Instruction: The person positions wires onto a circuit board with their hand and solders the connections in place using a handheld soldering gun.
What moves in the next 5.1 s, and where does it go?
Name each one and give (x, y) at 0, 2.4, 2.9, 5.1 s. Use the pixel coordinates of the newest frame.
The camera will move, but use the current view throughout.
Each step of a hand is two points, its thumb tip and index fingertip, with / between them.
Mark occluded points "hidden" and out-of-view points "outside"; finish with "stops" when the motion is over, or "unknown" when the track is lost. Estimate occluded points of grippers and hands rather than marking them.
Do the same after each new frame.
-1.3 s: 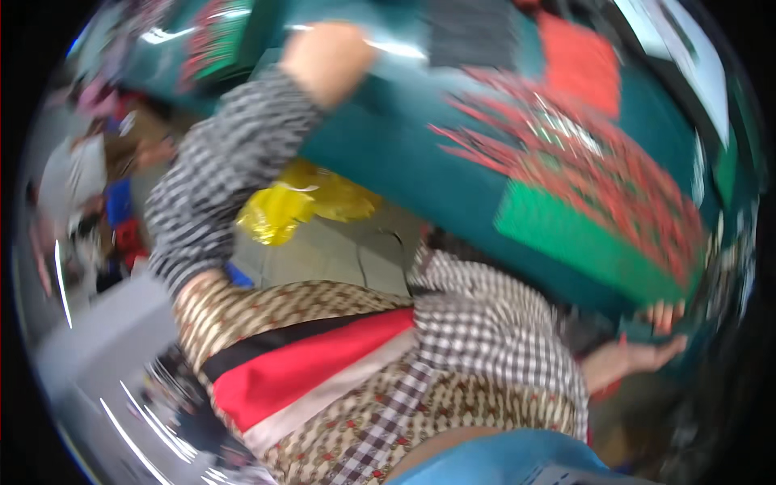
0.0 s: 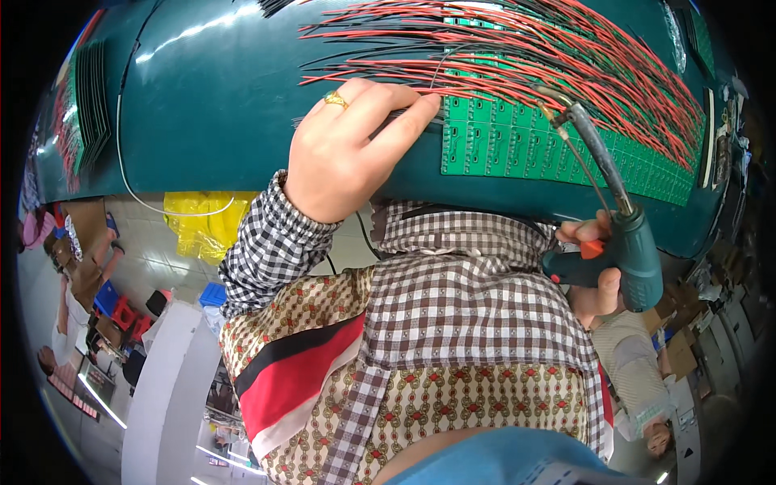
teal soldering gun: (630, 240) (593, 240) (662, 252) (610, 245)
small bunch of black wires: (390, 119) (397, 118) (418, 130) (416, 117)
left hand: (403, 130)/(431, 98) (409, 126)/(434, 99) (422, 140)/(459, 102) (429, 131)/(461, 101)
right hand: (612, 286)/(598, 206) (566, 277)/(557, 208) (629, 293)/(627, 206) (585, 281)/(578, 209)

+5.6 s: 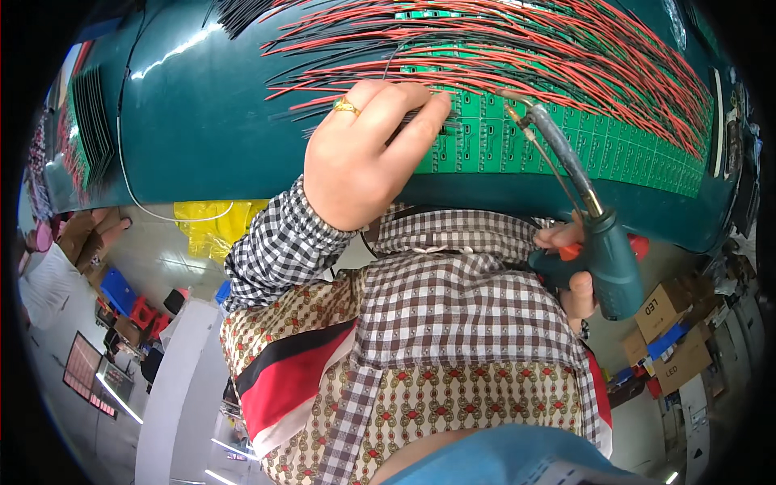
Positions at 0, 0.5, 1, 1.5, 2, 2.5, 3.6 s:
teal soldering gun: (609, 246) (593, 241) (586, 236) (608, 243) (656, 165) hidden (711, 240)
left hand: (407, 118)/(447, 98) (416, 117)/(452, 98) (416, 125)/(445, 96) (417, 134)/(445, 104) (430, 131)/(437, 105) (412, 120)/(435, 83) (374, 109)/(403, 83)
right hand: (583, 280)/(577, 204) (561, 280)/(559, 205) (556, 272)/(553, 202) (569, 274)/(567, 205) (649, 195)/(607, 170) (716, 244)/(700, 183) (706, 269)/(686, 199)

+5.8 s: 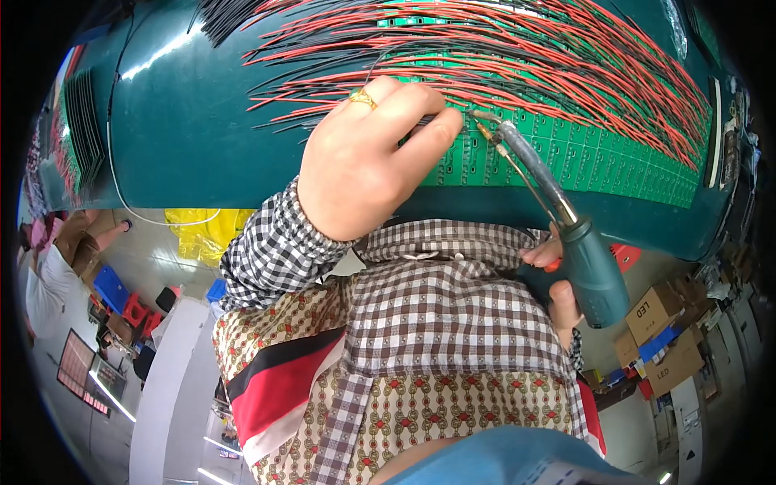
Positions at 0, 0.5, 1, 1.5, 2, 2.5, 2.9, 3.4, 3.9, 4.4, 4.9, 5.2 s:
teal soldering gun: (586, 255) (595, 262) (609, 257) (646, 166) (637, 210) (608, 218) (619, 246) (616, 272) (605, 277) (598, 270) (591, 263) (591, 259)
right hand: (555, 290)/(549, 219) (565, 297)/(559, 220) (582, 288)/(575, 215) (639, 214)/(606, 169) (635, 237)/(605, 187) (596, 236)/(578, 186) (606, 269)/(585, 208) (596, 303)/(581, 225) (574, 311)/(561, 255) (557, 307)/(561, 254) (551, 298)/(559, 247) (550, 294)/(558, 244)

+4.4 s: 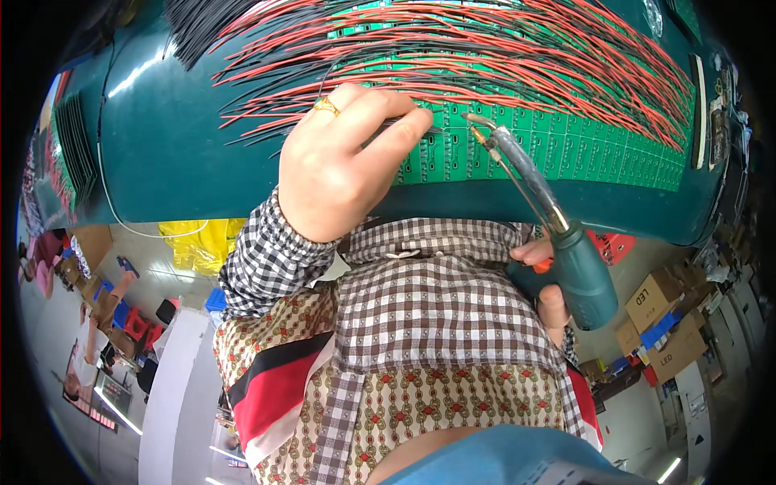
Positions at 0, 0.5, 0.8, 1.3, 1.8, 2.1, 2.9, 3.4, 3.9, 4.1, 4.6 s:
teal soldering gun: (578, 259) (569, 252) (569, 248) (574, 255) (591, 260) (589, 263) (580, 257) (575, 253) (583, 261) (612, 255) (620, 247)
small bunch of black wires: (389, 124) (391, 124) (392, 122) (404, 125) (415, 129) (417, 125) (420, 119) (419, 119) (418, 119) hidden hidden
right hand: (536, 299)/(539, 245) (529, 290)/(537, 238) (527, 286)/(535, 235) (532, 293)/(540, 234) (553, 294)/(548, 237) (551, 294)/(551, 235) (541, 292)/(546, 242) (533, 287)/(541, 236) (544, 292)/(544, 246) (601, 277)/(568, 221) (660, 156)/(626, 105)

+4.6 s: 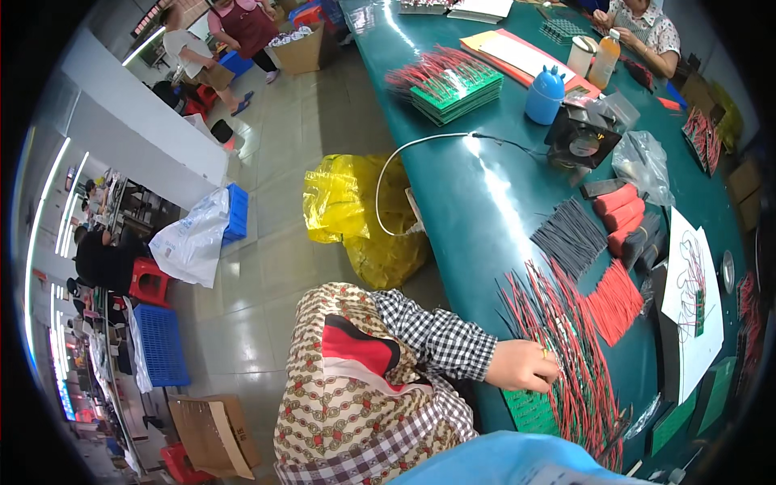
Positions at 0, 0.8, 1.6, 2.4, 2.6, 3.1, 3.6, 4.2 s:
teal soldering gun: outside outside outside outside (550, 483) (557, 475) (569, 470) outside
left hand: (533, 391)/(546, 388) (525, 368)/(544, 378) (524, 394)/(536, 392) (531, 394)/(535, 390) (530, 395)/(535, 390) (531, 394)/(536, 390) (532, 394)/(538, 390) (524, 381)/(540, 388)
right hand: outside/(574, 456) outside/(524, 477) outside/(520, 482) outside/(530, 466) outside/(521, 479) outside/(521, 483) outside/(551, 470) outside/(517, 484)

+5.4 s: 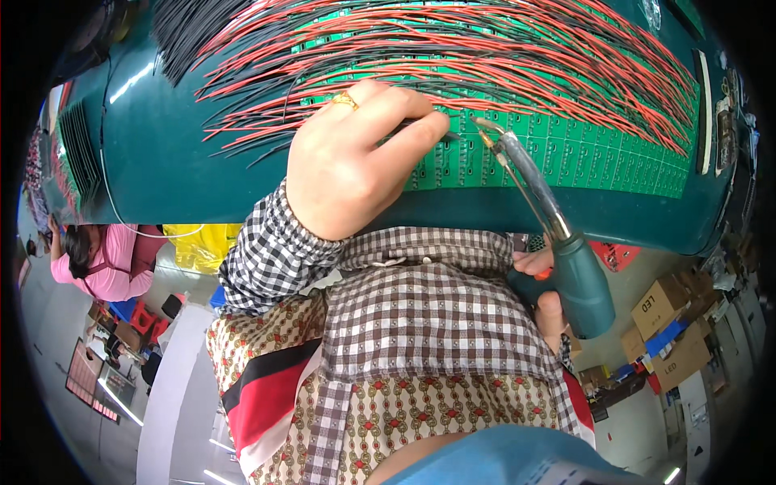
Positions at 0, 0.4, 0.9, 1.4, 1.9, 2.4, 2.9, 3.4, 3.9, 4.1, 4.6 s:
teal soldering gun: (577, 270) (574, 263) (585, 269) (589, 267) (602, 274) (591, 274) (583, 268) (584, 268) (575, 250) (570, 233) (586, 239)
small bunch of black wires: (405, 125) (406, 125) (403, 125) (401, 122) (432, 127) (429, 128) (432, 126) (434, 125) hidden hidden hidden
left hand: (409, 142)/(436, 118) (408, 134)/(440, 117) (409, 139)/(436, 117) (403, 130)/(438, 114) (435, 146)/(467, 109) (431, 146)/(462, 115) (433, 144)/(465, 115) (436, 130)/(472, 113) (421, 134)/(455, 116) (408, 125)/(440, 110) (422, 126)/(462, 112)
right hand: (533, 306)/(536, 259) (545, 295)/(542, 227) (548, 306)/(549, 231) (558, 301)/(555, 227) (571, 310)/(560, 244) (552, 307)/(550, 258) (547, 300)/(544, 247) (551, 300)/(551, 231) (548, 274)/(554, 243) (545, 255)/(542, 230) (561, 256)/(557, 226)

